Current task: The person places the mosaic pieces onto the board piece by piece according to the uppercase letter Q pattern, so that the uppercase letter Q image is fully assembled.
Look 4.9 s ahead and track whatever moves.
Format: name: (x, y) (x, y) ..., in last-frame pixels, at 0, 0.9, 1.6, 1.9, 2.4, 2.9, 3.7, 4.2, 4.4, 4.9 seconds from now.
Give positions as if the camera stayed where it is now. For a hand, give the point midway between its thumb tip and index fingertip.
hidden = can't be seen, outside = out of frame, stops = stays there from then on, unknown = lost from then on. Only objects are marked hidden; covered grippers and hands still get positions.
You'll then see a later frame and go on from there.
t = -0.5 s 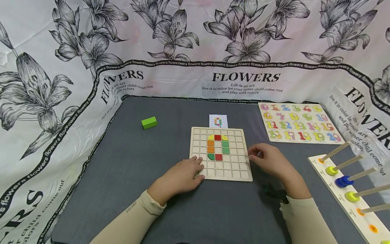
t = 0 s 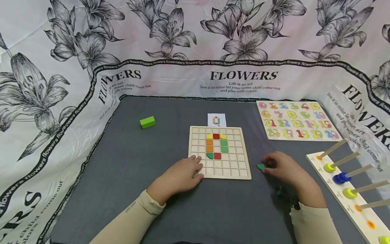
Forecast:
green quarter-circle mosaic piece: (261, 166) (261, 163) (254, 156) (232, 155) (224, 156) stops
small blue mosaic piece: hidden hidden hidden (270, 163) (270, 163) (270, 163) (268, 163) (257, 161) (244, 158) (225, 161)
right hand: (264, 167) (262, 165) (255, 155) (235, 151) (226, 153) (233, 149) (271, 163) (261, 164) (248, 162) (229, 164)

